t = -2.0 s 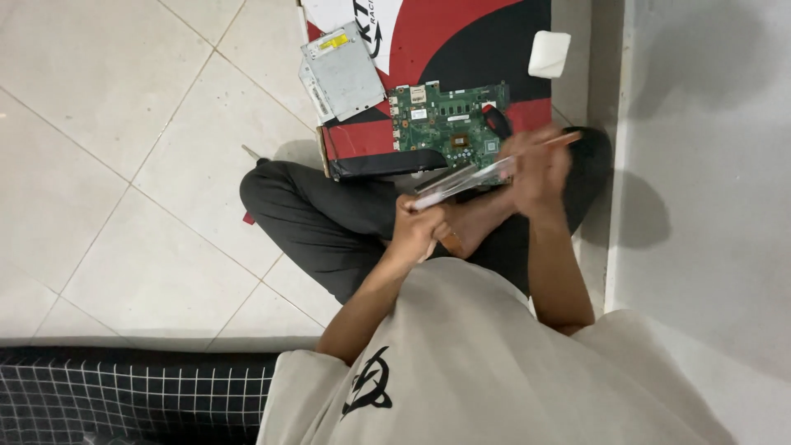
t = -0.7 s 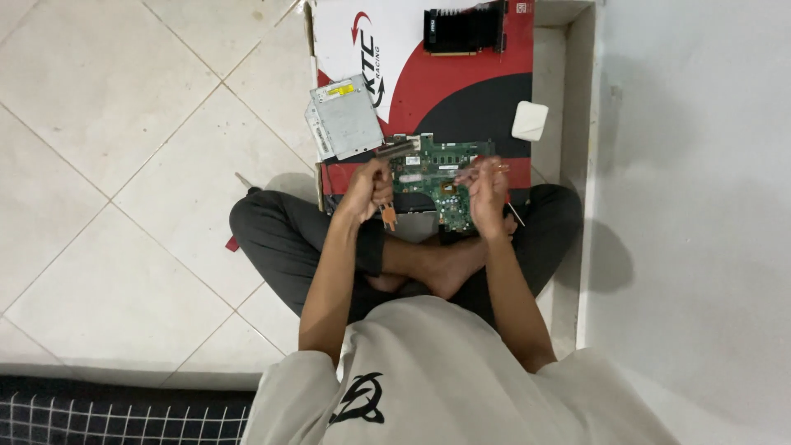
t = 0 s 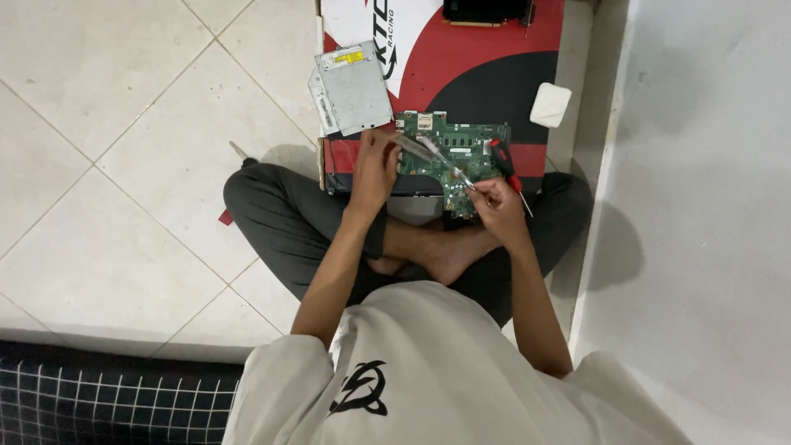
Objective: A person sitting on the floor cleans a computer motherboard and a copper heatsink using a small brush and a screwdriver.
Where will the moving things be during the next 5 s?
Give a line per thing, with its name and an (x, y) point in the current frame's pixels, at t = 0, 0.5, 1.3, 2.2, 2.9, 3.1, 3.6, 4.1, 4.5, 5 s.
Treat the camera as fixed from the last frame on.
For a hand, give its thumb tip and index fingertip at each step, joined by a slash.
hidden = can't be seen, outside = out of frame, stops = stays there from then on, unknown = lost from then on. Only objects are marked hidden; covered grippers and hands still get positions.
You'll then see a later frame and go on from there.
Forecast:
clear toothbrush: (449, 163) (446, 176) (467, 149) (450, 199) (451, 176) (452, 187) (454, 182) (458, 185) (452, 179) (451, 178)
copper heatsink with fins: (391, 140) (404, 137) (410, 145) (412, 140) stops
left hand: (396, 147)/(400, 134) (403, 136)/(415, 136) (415, 144)/(424, 148) (442, 183)/(428, 137) (447, 184)/(434, 139) (446, 185)/(433, 139) (445, 181)/(432, 136) stops
right hand: (468, 194)/(473, 188) (465, 205)/(459, 185) (475, 176)/(473, 160) (460, 235)/(458, 210) (463, 209)/(463, 187) (465, 224)/(462, 202) (467, 216)/(467, 199) (471, 215)/(463, 216) (462, 204)/(452, 212) (465, 207)/(453, 217)

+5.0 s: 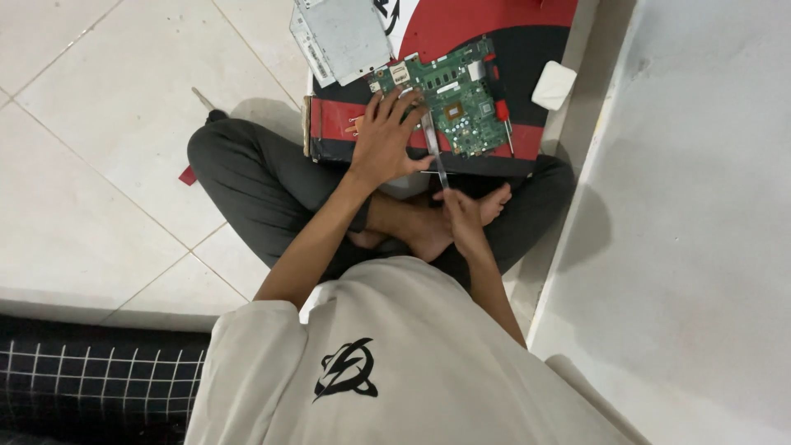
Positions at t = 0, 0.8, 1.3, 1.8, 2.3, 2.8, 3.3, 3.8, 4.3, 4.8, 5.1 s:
left hand: (433, 157)/(425, 109) (433, 156)/(426, 108) (434, 154)/(428, 107) (441, 153)/(424, 89) (435, 146)/(420, 127) (386, 117)/(373, 154) (402, 119)/(392, 147) (431, 144)/(434, 95) (438, 151)/(433, 100) (437, 149)/(428, 91) (435, 148)/(428, 95)

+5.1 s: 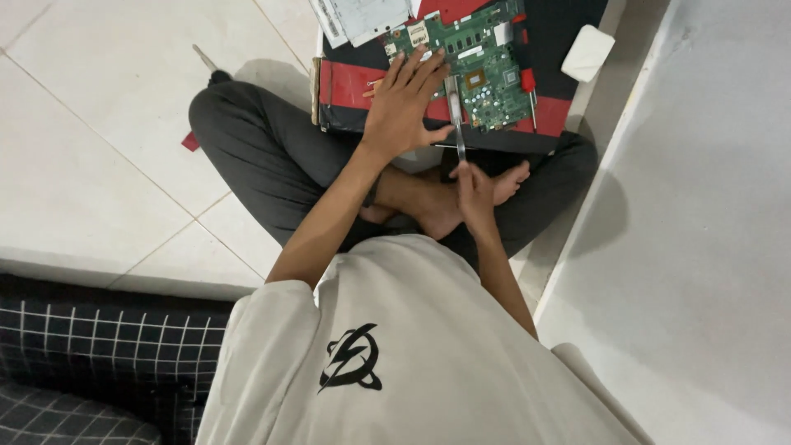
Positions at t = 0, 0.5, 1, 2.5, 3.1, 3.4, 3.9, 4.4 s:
clear toothbrush: (459, 131) (461, 131) (459, 136) (463, 128) (468, 147) (461, 115) (463, 113) (464, 109)
right hand: (464, 165)/(452, 179) (466, 164)/(459, 189) (467, 173)/(458, 198) (470, 165)/(467, 191) (475, 180)/(469, 199) (468, 148)/(463, 159) (470, 147)/(465, 177) (472, 141)/(466, 171)

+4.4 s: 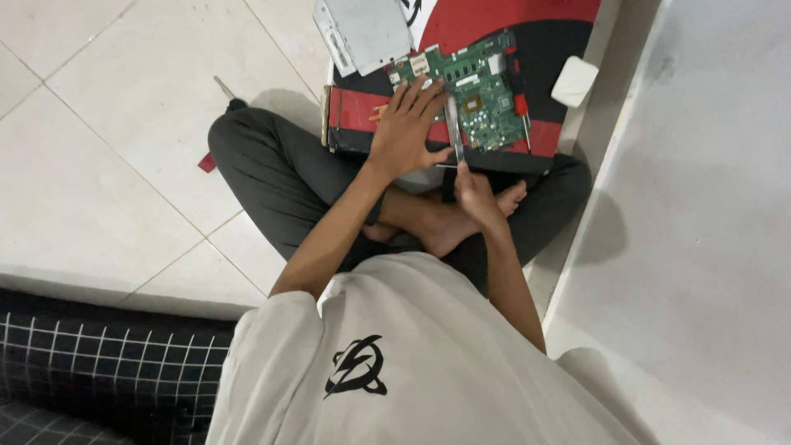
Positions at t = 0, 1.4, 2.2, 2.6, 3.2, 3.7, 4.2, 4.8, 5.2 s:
clear toothbrush: (456, 136) (462, 160) (464, 166) (455, 142) (457, 155) (458, 155) (457, 158) (450, 166) (450, 167)
right hand: (465, 166)/(459, 193) (469, 187)/(462, 209) (472, 193)/(468, 216) (462, 171)/(448, 190) (463, 185)/(460, 215) (465, 183)/(464, 213) (464, 187)/(457, 214) (459, 193)/(456, 222) (458, 196)/(454, 221)

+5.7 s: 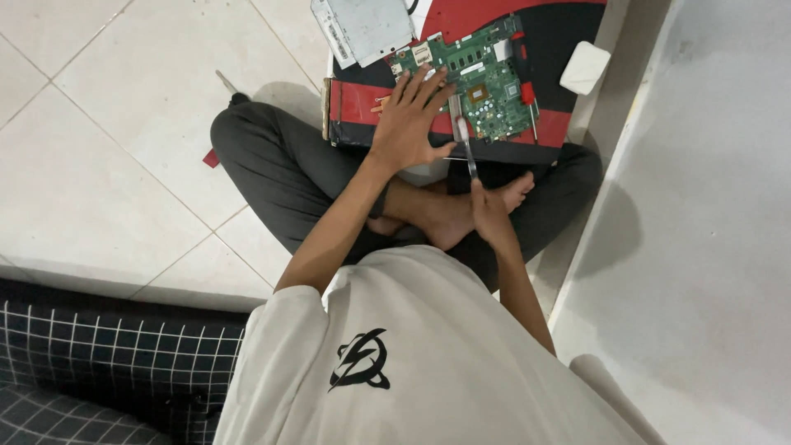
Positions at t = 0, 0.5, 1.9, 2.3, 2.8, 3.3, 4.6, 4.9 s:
clear toothbrush: (470, 152) (469, 157) (464, 145) (462, 124) (460, 130) (462, 130) (466, 140) (468, 148)
right hand: (477, 184)/(473, 208) (474, 190)/(470, 215) (473, 177)/(466, 208) (469, 159)/(465, 187) (468, 162)/(464, 190) (470, 161)/(465, 188) (474, 171)/(468, 194) (476, 183)/(474, 207)

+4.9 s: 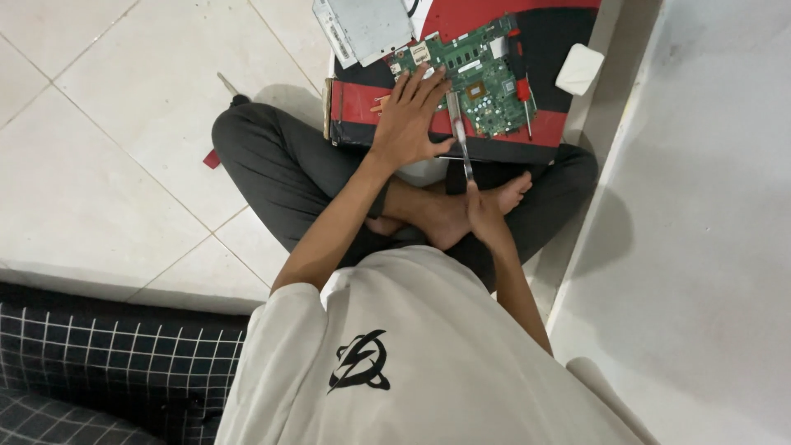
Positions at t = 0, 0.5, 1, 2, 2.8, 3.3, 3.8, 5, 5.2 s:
clear toothbrush: (465, 152) (463, 154) (464, 150) (461, 145) (457, 126) (460, 129) (460, 127) (460, 143) (462, 147)
right hand: (472, 186)/(470, 210) (470, 187)/(465, 213) (471, 184)/(467, 209) (468, 177)/(464, 206) (462, 157)/(458, 187) (467, 159)/(461, 188) (465, 157)/(461, 188) (466, 176)/(461, 203) (470, 181)/(467, 206)

